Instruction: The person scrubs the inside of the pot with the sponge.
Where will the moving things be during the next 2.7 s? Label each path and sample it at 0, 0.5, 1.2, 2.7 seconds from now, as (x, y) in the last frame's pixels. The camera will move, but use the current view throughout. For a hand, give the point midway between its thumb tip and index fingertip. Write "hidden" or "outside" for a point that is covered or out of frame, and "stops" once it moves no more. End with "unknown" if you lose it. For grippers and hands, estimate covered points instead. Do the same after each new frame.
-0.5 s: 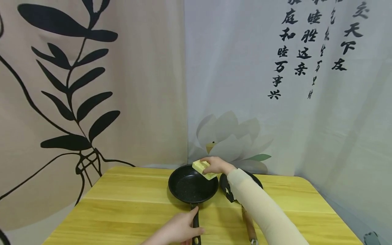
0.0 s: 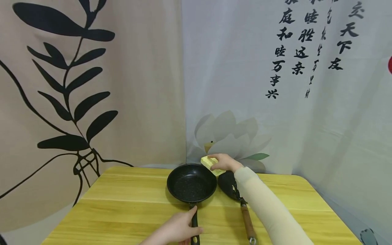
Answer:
yellow sponge: (213, 165) (226, 163) (246, 162) (272, 178)
right hand: (205, 162) (219, 160) (238, 159) (265, 174)

